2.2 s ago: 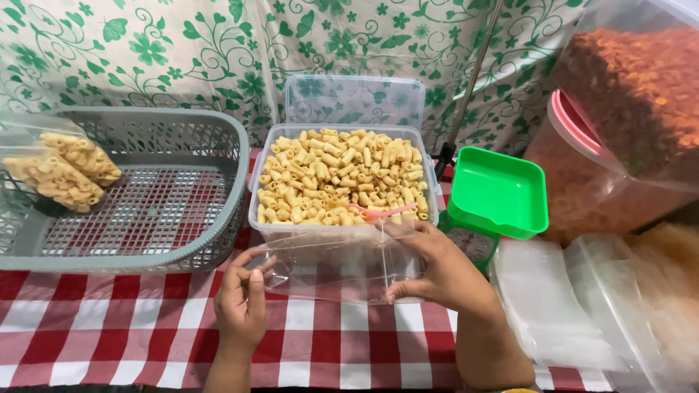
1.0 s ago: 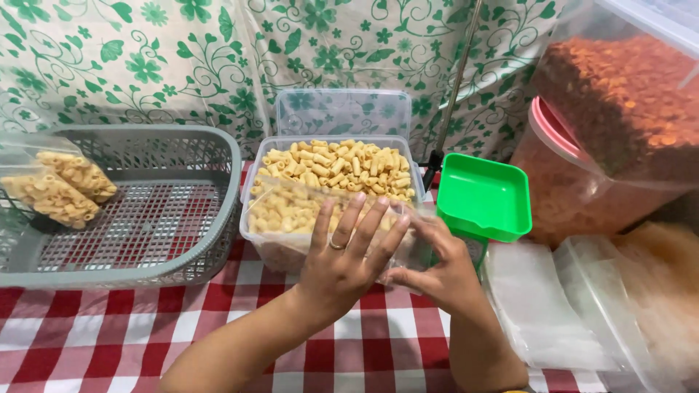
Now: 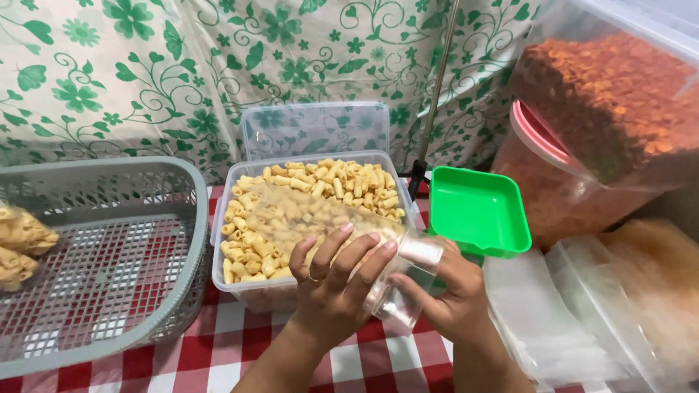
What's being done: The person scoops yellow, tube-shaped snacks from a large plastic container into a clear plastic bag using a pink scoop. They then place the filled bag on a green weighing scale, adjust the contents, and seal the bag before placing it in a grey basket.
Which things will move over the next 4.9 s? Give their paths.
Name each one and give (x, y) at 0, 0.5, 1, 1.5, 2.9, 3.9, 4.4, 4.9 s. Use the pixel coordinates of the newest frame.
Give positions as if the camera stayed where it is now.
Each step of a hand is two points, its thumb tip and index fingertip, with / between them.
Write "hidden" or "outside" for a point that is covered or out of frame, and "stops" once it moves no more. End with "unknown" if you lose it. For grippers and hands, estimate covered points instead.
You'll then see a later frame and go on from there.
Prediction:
clear plastic zip bag: (344, 246) (338, 244) (331, 249) (308, 252) (299, 257) (295, 253) (265, 234) (200, 247)
pink plastic scoop: (363, 255) (363, 255) (363, 255) (363, 255) (362, 260) (371, 244) (352, 233) (347, 222)
left hand: (387, 267)/(391, 248) (370, 264)/(375, 244) (370, 267)/(363, 243) (351, 258)/(308, 240) (338, 308)/(294, 228) (341, 265)/(276, 229) (313, 266)/(214, 205) (267, 268)/(148, 213)
right hand: (393, 281)/(403, 251) (399, 284)/(402, 258) (409, 291)/(413, 271) (401, 265)/(406, 229) (364, 268)/(374, 258) (389, 245)/(393, 237) (378, 250)/(368, 240) (373, 234)/(370, 229)

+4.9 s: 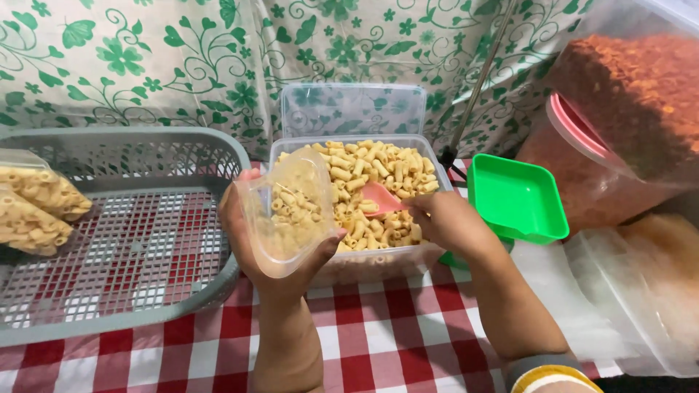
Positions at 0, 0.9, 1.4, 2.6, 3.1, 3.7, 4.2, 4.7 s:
clear plastic zip bag: (288, 212) (360, 183) (360, 181) (332, 179) (334, 180) (338, 181) (347, 178) (354, 175)
pink plastic scoop: (387, 201) (423, 208) (495, 142) (432, 188) (391, 211) (402, 200) (475, 126) (449, 90)
left hand: (348, 235)/(241, 177) (398, 217)/(320, 149) (393, 195)/(343, 114) (360, 175)/(309, 116) (363, 176)/(311, 117) (367, 175)/(315, 116) (380, 176)/(332, 118) (391, 177)/(336, 116)
right hand: (413, 213)/(408, 209) (456, 223)/(444, 212) (546, 167)/(528, 154) (448, 197)/(450, 197) (405, 215)/(405, 210) (422, 207)/(419, 202) (513, 137)/(508, 133) (489, 88)/(482, 81)

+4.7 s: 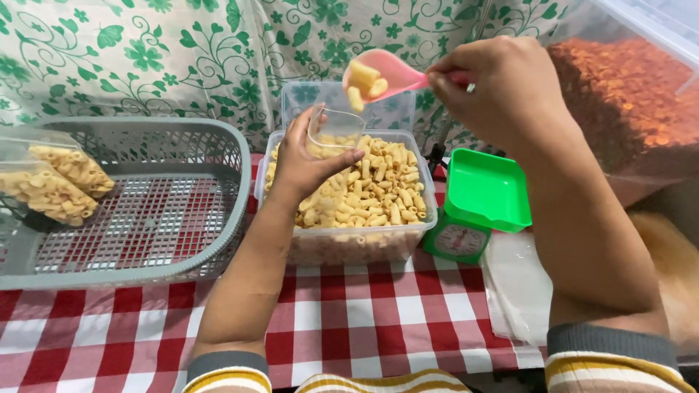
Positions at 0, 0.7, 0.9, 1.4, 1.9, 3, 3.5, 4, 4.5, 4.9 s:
clear plastic zip bag: (332, 155) (312, 158) (313, 159) (317, 156) (309, 146) (331, 258) (340, 255) (342, 252) stops
pink plastic scoop: (391, 76) (410, 124) (414, 152) (378, 185) (377, 190) (374, 176) (396, 168) (391, 177) (382, 197) (363, 216)
left hand: (360, 155)/(320, 105) (333, 147)/(299, 104) (337, 154)/(293, 105) (345, 158)/(300, 105) (334, 158)/(286, 94) (352, 286)/(324, 220) (363, 277)/(324, 219) (367, 274)/(323, 216) stops
right hand: (436, 77)/(433, 73) (443, 125)/(448, 137) (437, 157)/(442, 161) (389, 191)/(393, 193) (391, 196)/(394, 193) (401, 188)/(397, 181) (435, 176)/(429, 167) (433, 181)/(427, 173) (420, 195)/(415, 190) (404, 225)/(403, 223)

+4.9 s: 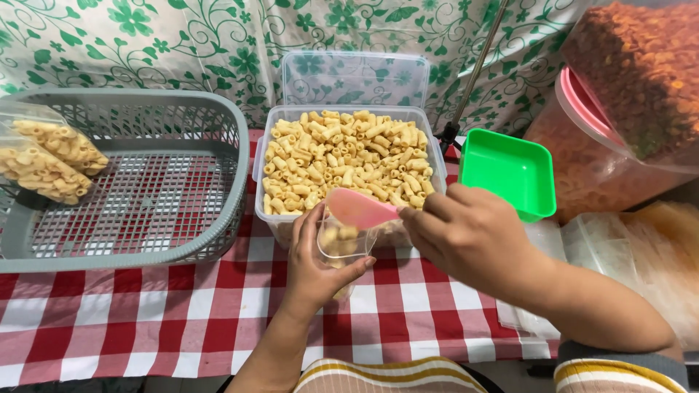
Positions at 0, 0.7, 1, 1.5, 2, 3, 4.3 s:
pink plastic scoop: (366, 210) (403, 186) (379, 186) (394, 179) (399, 170) (356, 227) (377, 191)
right hand: (412, 221)/(411, 219) (429, 191)/(436, 192) (395, 191)/(399, 187) (424, 192)/(421, 186) (436, 184)/(433, 178) (394, 242)/(400, 247) (405, 197)/(407, 194)

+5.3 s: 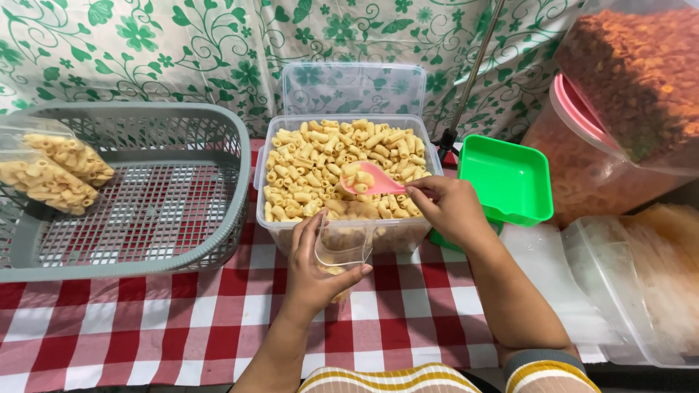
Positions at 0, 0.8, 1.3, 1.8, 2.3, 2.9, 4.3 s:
pink plastic scoop: (376, 180) (388, 193) (361, 219) (414, 176) (385, 185) (376, 190) (359, 213)
right hand: (409, 192)/(405, 185) (442, 203)/(435, 195) (410, 234)/(405, 231) (446, 189)/(451, 188) (398, 193)/(403, 193) (397, 198)/(396, 192) (404, 233)/(408, 227)

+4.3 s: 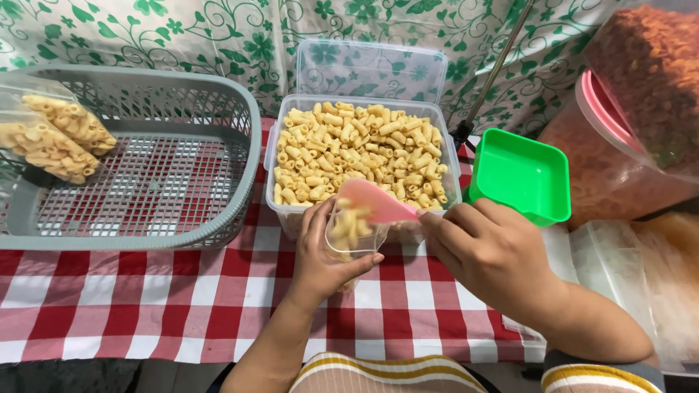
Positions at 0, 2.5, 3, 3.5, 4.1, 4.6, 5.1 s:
clear plastic zip bag: (354, 240) (345, 220) (345, 238) stops
pink plastic scoop: (377, 203) (415, 193) (415, 193) (400, 195) (388, 184) (387, 186) (380, 192)
left hand: (377, 259)/(333, 199) (367, 251)/(332, 189) (369, 258)/(337, 195) (363, 257)/(331, 192) (370, 265)/(335, 197) stops

